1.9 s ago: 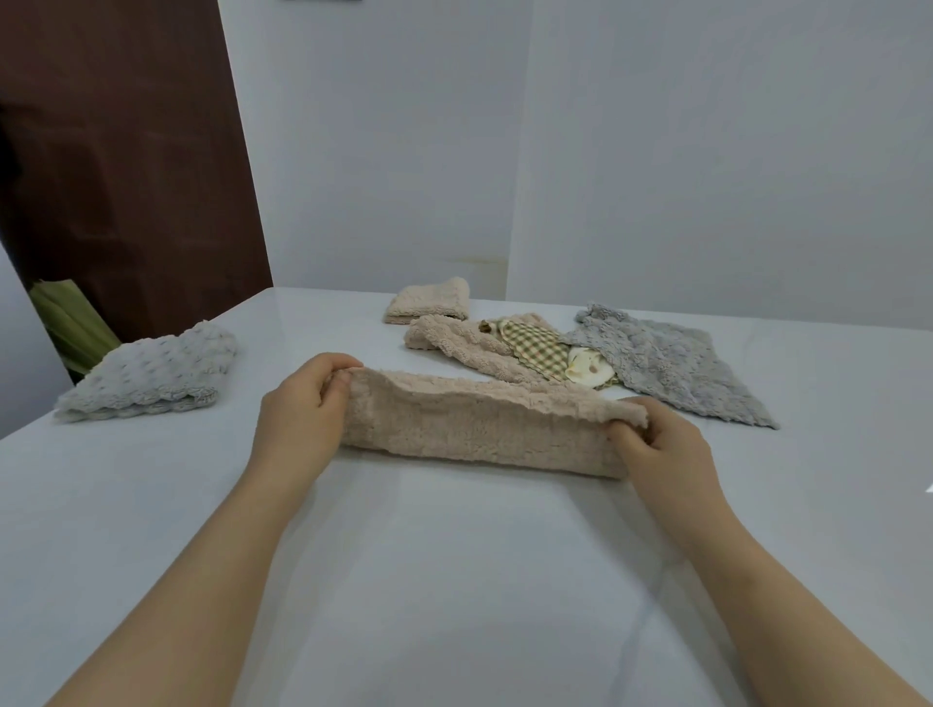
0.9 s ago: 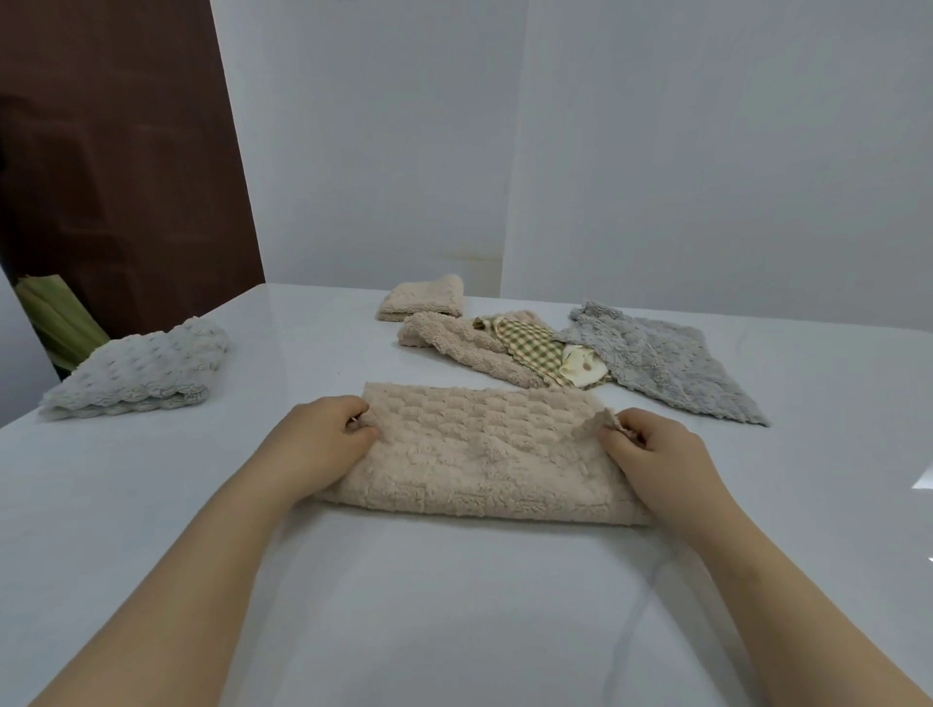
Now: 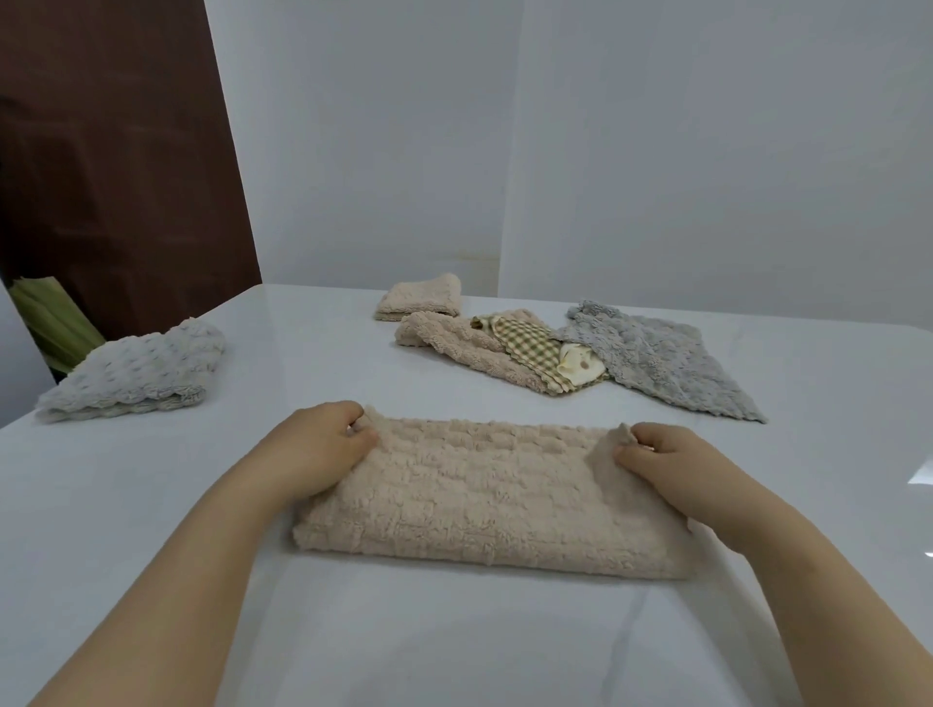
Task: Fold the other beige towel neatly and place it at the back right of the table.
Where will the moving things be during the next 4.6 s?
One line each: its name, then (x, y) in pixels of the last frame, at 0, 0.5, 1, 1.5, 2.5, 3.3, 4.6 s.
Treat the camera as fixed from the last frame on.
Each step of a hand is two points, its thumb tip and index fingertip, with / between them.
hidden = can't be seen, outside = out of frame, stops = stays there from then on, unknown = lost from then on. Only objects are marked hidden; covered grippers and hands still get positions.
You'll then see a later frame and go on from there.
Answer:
beige basket-weave towel: (493, 496) (497, 475) (494, 492) (498, 487) (516, 414) (525, 489) (540, 462)
left hand: (376, 421)/(357, 444) (364, 392)/(352, 419) (377, 420)/(374, 419) (375, 422)/(361, 401) (348, 331)/(342, 342) (408, 447)/(419, 428) (530, 477)/(518, 423)
right hand: (614, 444)/(639, 463) (643, 413)/(670, 434) (605, 438)/(604, 444) (616, 428)/(613, 413) (690, 349)/(703, 360) (631, 434)/(648, 403) (671, 412)/(684, 402)

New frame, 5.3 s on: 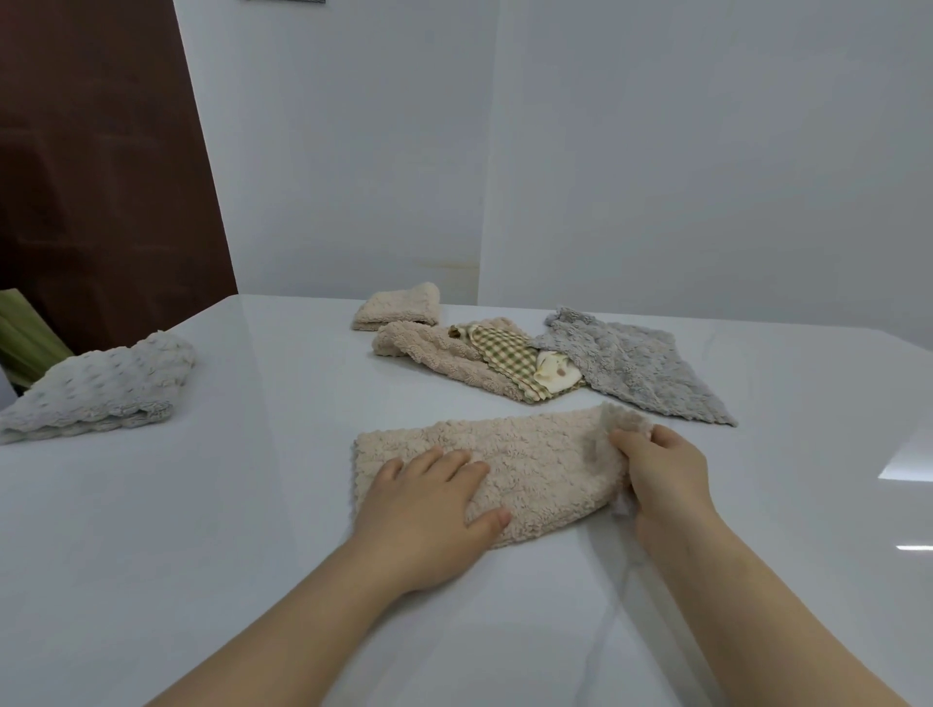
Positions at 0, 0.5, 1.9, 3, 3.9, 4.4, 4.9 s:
beige basket-weave towel: (503, 475) (495, 474) (437, 479) (443, 474) (484, 433) (515, 369) (663, 309)
left hand: (505, 500)/(490, 445) (432, 403)/(429, 384) (389, 459)/(381, 433) (448, 486)/(376, 411) (457, 414)/(460, 394) (501, 345)/(491, 316) (671, 306)/(648, 276)
right hand: (612, 432)/(610, 432) (619, 397)/(619, 390) (493, 471)/(483, 460) (474, 472)/(496, 476) (516, 431)/(512, 405) (554, 361)/(548, 333) (708, 297)/(704, 273)

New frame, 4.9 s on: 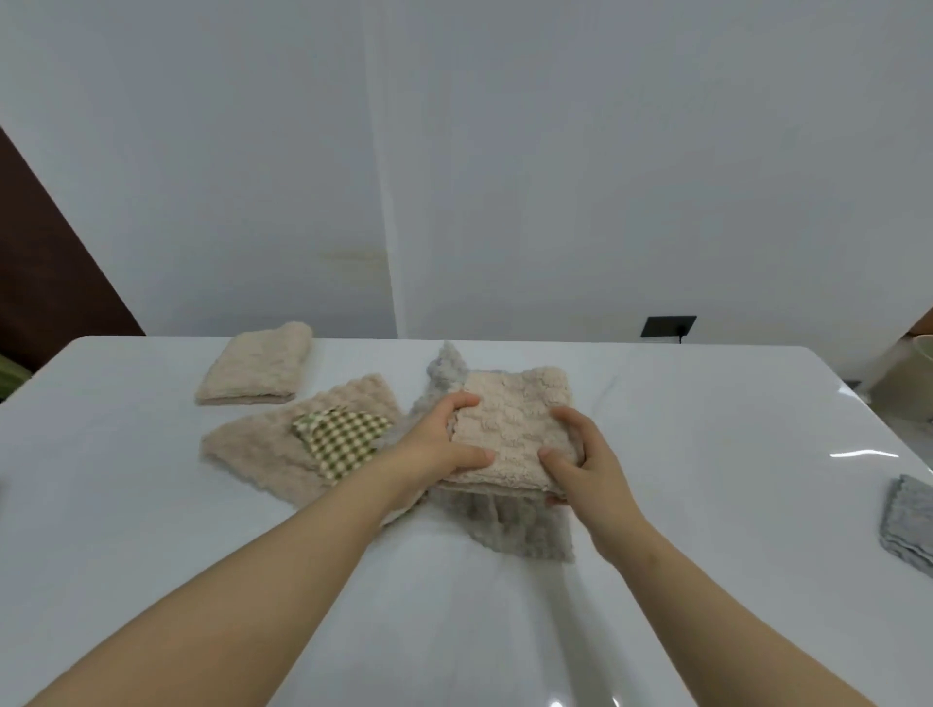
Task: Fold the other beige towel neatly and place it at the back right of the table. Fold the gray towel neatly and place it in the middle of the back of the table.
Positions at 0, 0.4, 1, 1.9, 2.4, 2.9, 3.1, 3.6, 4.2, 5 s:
beige basket-weave towel: (509, 431) (615, 370) (652, 370) stops
gray textured towel: (496, 507) (496, 507) (496, 507) (496, 507) (496, 507) (496, 507) (496, 507) (496, 507) (451, 534) (350, 695)
left hand: (497, 458)/(487, 401) (592, 387)/(603, 367) (630, 378)/(628, 363) (387, 509)/(402, 494) (299, 585)/(320, 559) (275, 659)/(298, 631) (293, 633)/(309, 603) (344, 528)/(344, 504) (305, 587)/(323, 555) (214, 689)/outside
right hand: (543, 445)/(548, 404) (654, 393)/(657, 364) (690, 383)/(697, 372) (457, 515)/(447, 513) (377, 588)/(370, 565) (375, 665)/(370, 638) (390, 631)/(392, 598) (439, 524)/(454, 488) (438, 569)/(447, 552) outside

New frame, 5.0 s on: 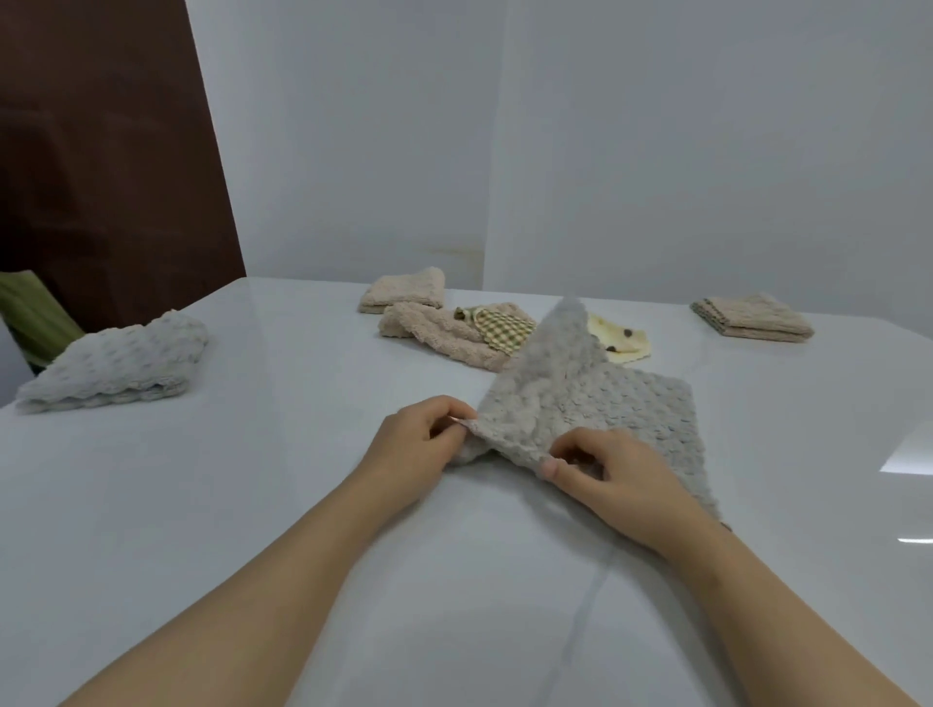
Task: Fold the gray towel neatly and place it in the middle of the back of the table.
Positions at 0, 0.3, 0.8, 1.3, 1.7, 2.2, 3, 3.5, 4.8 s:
gray textured towel: (598, 411) (515, 430) (491, 486) (497, 487) (485, 487) (488, 492) (489, 486) (486, 467) (487, 432)
left hand: (462, 425)/(478, 423) (423, 395)/(432, 406) (432, 401)/(423, 417) (452, 425)/(473, 407) (394, 425)/(428, 419) (444, 423)/(435, 393) (438, 431)/(441, 402) (456, 496)/(460, 485) (357, 400)/(374, 392)
right hand: (536, 457)/(539, 458) (517, 452)/(517, 465) (543, 437)/(538, 431) (552, 433)/(547, 431) (550, 439)/(545, 444) (550, 440)/(544, 446) (555, 443)/(552, 444) (520, 552)/(534, 533) (605, 414)/(603, 422)

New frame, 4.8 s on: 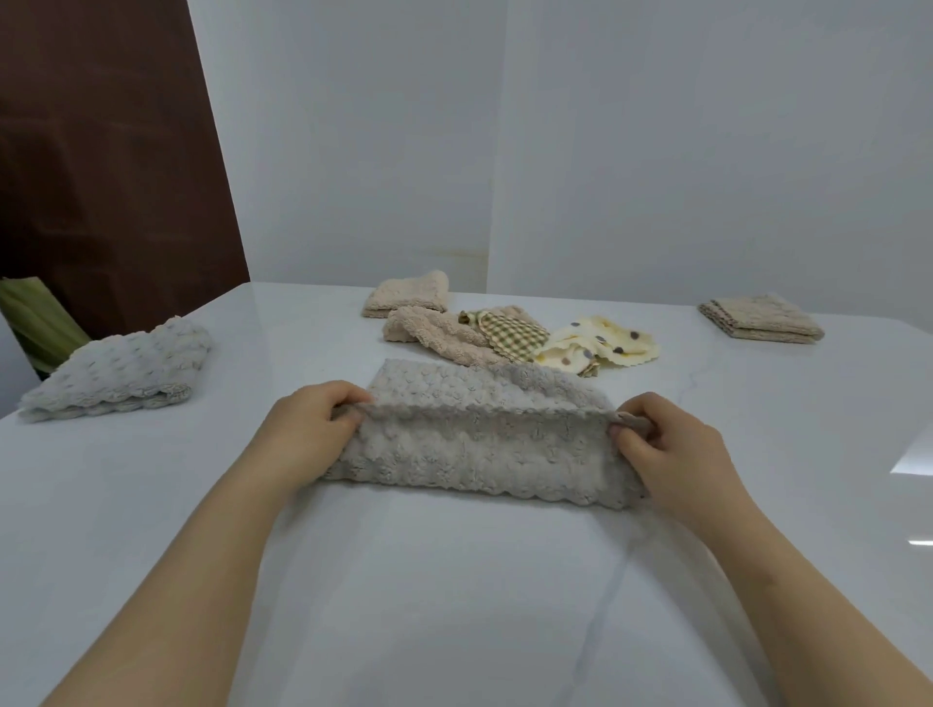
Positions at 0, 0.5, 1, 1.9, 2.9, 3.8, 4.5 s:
gray textured towel: (493, 437) (494, 441) (497, 472) (503, 499) (496, 491) (497, 452) (514, 484)
left hand: (360, 406)/(377, 398) (389, 412)/(381, 425) (375, 394)/(373, 412) (380, 413)/(372, 428) (385, 403)/(380, 404) (363, 369)/(343, 369) (414, 430)/(420, 398)
right hand: (614, 420)/(612, 429) (610, 417)/(631, 440) (629, 429)/(638, 445) (637, 440)/(658, 451) (628, 438)/(612, 435) (646, 399)/(654, 386) (617, 450)/(629, 389)

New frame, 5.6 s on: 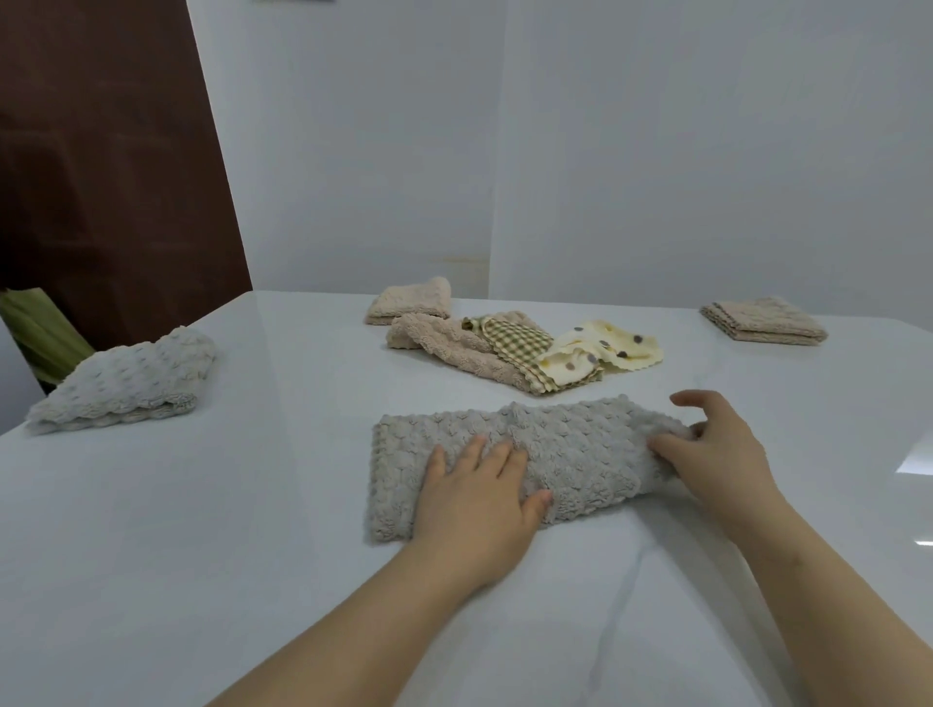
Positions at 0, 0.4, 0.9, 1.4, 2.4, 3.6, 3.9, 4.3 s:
gray textured towel: (528, 464) (519, 464) (524, 453) (455, 457) (464, 468) (475, 428) (478, 423) (482, 415)
left hand: (545, 480)/(523, 429) (543, 481)/(525, 428) (488, 435)/(472, 380) (418, 398)/(439, 394) (456, 440)/(457, 412) (448, 410)/(407, 345) (443, 419)/(459, 398) (449, 402)/(444, 362)
right hand: (653, 433)/(663, 392) (618, 430)/(644, 445) (620, 386)/(629, 389) (432, 449)/(430, 416) (483, 446)/(475, 415) (509, 416)/(528, 372) (515, 416)/(520, 369) (516, 415)/(530, 384)

